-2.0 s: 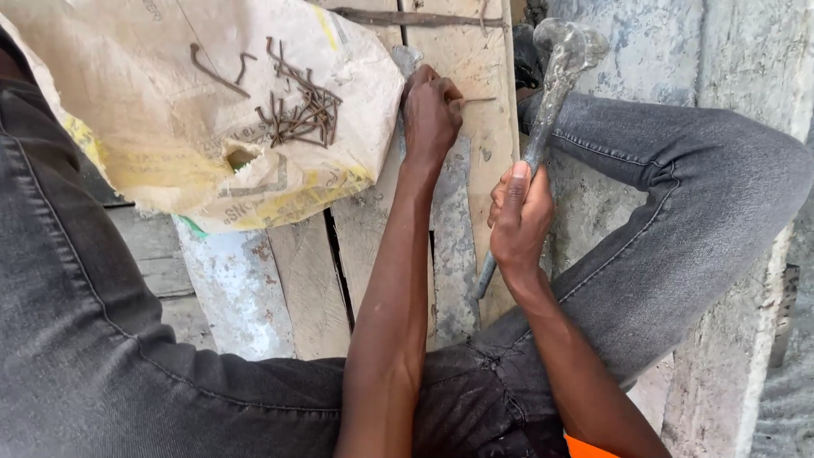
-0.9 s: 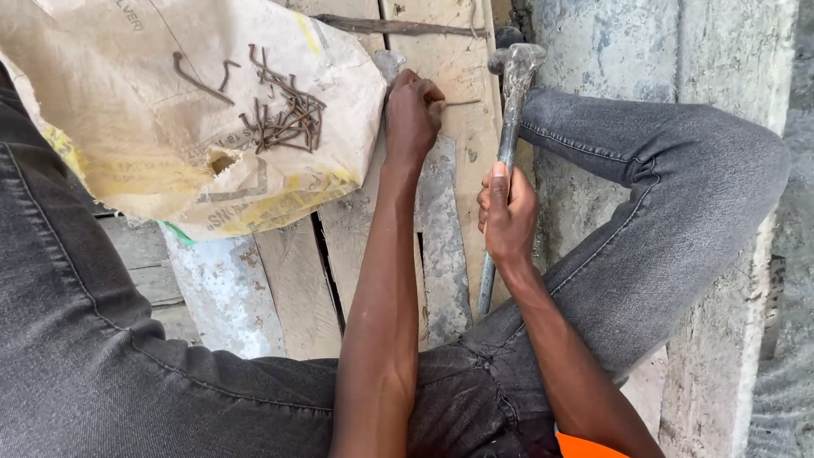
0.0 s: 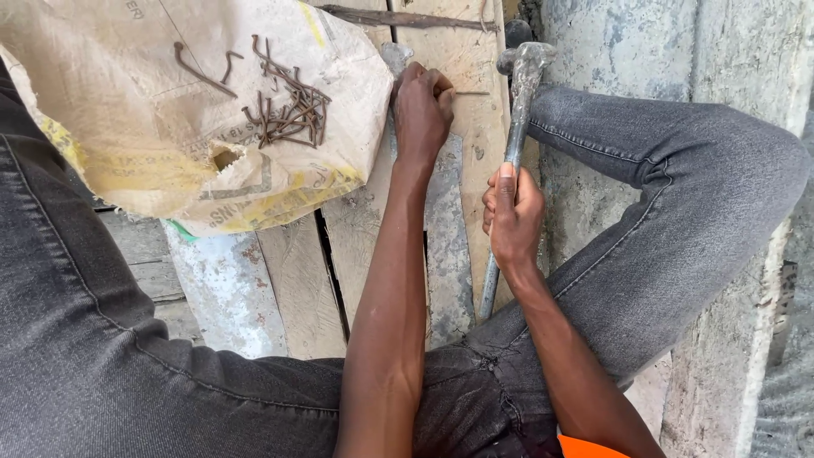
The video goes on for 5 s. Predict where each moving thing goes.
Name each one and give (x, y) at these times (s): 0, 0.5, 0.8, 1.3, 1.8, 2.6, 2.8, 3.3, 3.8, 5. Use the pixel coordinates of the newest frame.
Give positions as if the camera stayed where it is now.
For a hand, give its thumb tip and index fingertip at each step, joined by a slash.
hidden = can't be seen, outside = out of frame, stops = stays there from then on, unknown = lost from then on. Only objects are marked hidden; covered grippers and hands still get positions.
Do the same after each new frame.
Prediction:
metal claw hammer: (511, 155) (494, 166) (501, 150) (520, 147) (512, 152) (540, 146) (507, 160) (528, 155) (520, 150) (467, 195)
rusty nail: (466, 93) (466, 92) (463, 94) (467, 95) (468, 89) (468, 89) (464, 91) (463, 92) (465, 97) outside
left hand: (444, 93)/(450, 98) (445, 86)/(445, 94) (445, 86)/(444, 94) (449, 94)/(454, 94) (442, 97)/(454, 98) (455, 90)/(452, 88) (453, 93)/(449, 90) (457, 97)/(450, 95) (458, 102)/(450, 97) outside
right hand: (506, 171)/(490, 183) (488, 166)/(481, 179) (493, 166)/(485, 177) (512, 163)/(498, 178) (503, 167)/(491, 179) (531, 164)/(508, 180) (502, 163)/(489, 179) (525, 161)/(504, 180) (513, 166)/(494, 184) (453, 187)/(448, 207)

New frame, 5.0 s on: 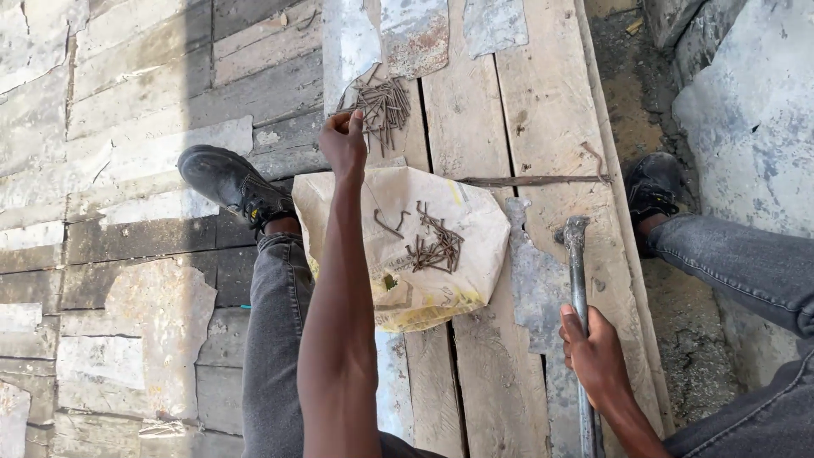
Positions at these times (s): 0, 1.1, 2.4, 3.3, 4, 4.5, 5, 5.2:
metal claw hammer: (581, 318) (574, 325) (569, 328) hidden hidden (664, 353) (653, 333) (639, 336)
rusty bent nail: hidden hidden hidden hidden hidden (575, 230) (583, 248) (580, 247)
left hand: (357, 113)/(355, 119) (386, 264)/(372, 255) (427, 244)/(413, 245) (424, 202)/(426, 208) (337, 261)/(330, 244) (572, 220)/(567, 216) (584, 255)/(579, 239) (568, 249)/(569, 242)
right hand: (565, 309)/(563, 327) (550, 316)/(557, 327) (543, 317)/(550, 332) unknown

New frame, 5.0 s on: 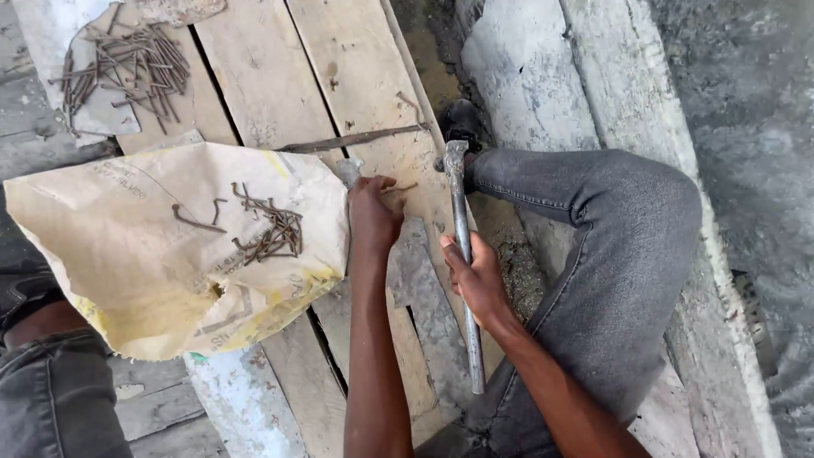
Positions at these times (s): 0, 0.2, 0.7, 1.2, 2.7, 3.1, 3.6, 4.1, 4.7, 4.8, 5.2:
metal claw hammer: (464, 248) (455, 254) (455, 245) (452, 251) (450, 241) (475, 213) (456, 227) (444, 251) (468, 251) (471, 251) (468, 245)
left hand: (402, 196)/(394, 181) (387, 193)/(385, 186) (404, 193)/(398, 197) (405, 190)/(397, 196) (409, 193)/(403, 199) (408, 191)/(401, 197) (407, 195)/(401, 197) (400, 198)/(402, 200) (404, 192)/(398, 195) stops
right hand: (443, 240)/(445, 245) (437, 243)/(439, 250) (439, 242)/(439, 252) (447, 238)/(438, 255) (454, 235)/(450, 252) (465, 230)/(453, 246) (452, 238)/(452, 259) (444, 248)/(451, 265) (467, 235)/(457, 252) (468, 236)/(459, 252) (461, 234)/(454, 254)

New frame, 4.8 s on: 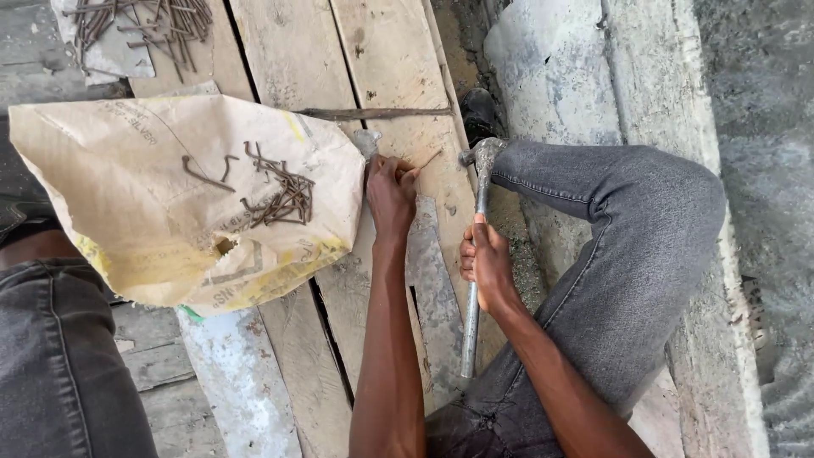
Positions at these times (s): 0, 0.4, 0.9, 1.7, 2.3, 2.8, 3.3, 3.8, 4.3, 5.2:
metal claw hammer: (480, 235) (478, 228) (458, 232) (461, 222) (486, 236) (486, 240) (490, 241) (470, 232) (486, 218) (473, 229)
rusty bent nail: (426, 162) (426, 162) (417, 166) (415, 157) (429, 165) (442, 154) (440, 168) (430, 169) stops
left hand: (418, 169)/(412, 173) (416, 167)/(412, 169) (416, 166)/(411, 170) (412, 162)/(406, 171) (424, 169)/(406, 166) (450, 152)/(441, 151) (427, 160)/(422, 165) (420, 163)/(411, 171) (418, 160)/(412, 171) (414, 159)/(410, 173)
right hand: (479, 220)/(467, 236) (472, 217)/(463, 237) (450, 225)/(447, 247) (459, 216)/(456, 242) (488, 226)/(471, 246) (478, 222)/(473, 242) (480, 221)/(475, 239) (467, 231)/(458, 252) (489, 223)/(469, 241) (473, 226)/(465, 252)

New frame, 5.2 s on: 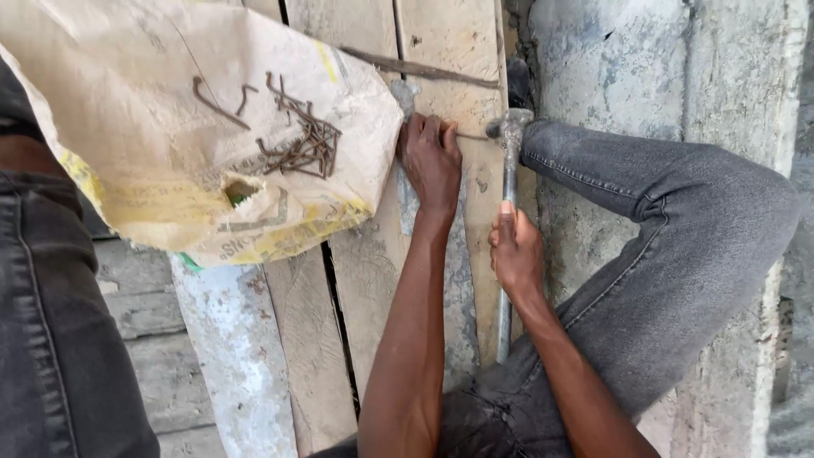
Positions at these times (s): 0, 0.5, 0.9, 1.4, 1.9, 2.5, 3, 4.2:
metal claw hammer: (507, 214) (500, 226) (510, 228) (519, 225) (494, 217) (509, 193) (503, 203) (513, 211)
rusty bent nail: (469, 136) (466, 144) (469, 153) (470, 138) (462, 139) (468, 131) stops
left hand: (455, 127)/(447, 143) (455, 131)/(447, 140) (455, 147)/(450, 145) (455, 145)/(451, 142) (455, 139)/(452, 136) (455, 134)/(452, 134) (452, 132)/(449, 136) (452, 142)/(451, 139)
right hand: (509, 210)/(494, 236) (504, 212)/(486, 235) (519, 210)/(498, 230) (523, 209)/(502, 229) (494, 211)/(478, 232) (503, 205)/(487, 223) (498, 208)/(490, 232) (514, 212)/(494, 234)

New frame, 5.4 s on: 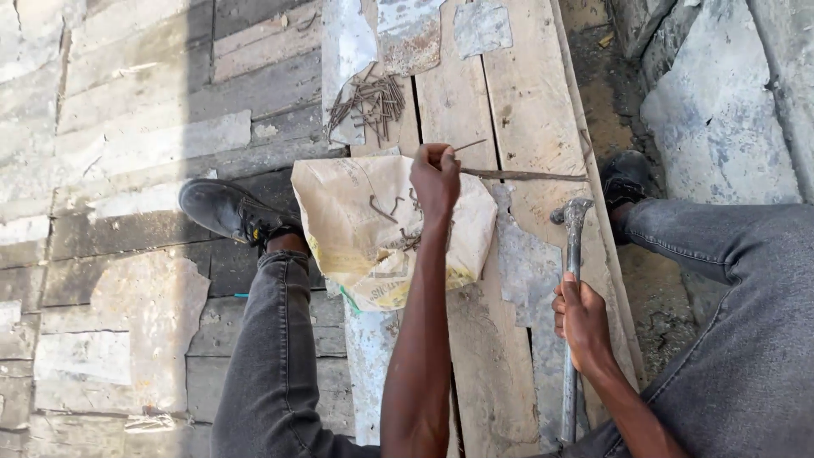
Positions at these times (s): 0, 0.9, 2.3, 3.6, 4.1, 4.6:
metal claw hammer: (571, 299) (564, 299) (564, 296) hidden outside outside
rusty bent nail: hidden hidden (414, 212) (531, 74) outside outside
left hand: (449, 150)/(449, 148) (396, 236)/(387, 224) (421, 218)/(414, 222) (523, 106)/(538, 105) outside outside

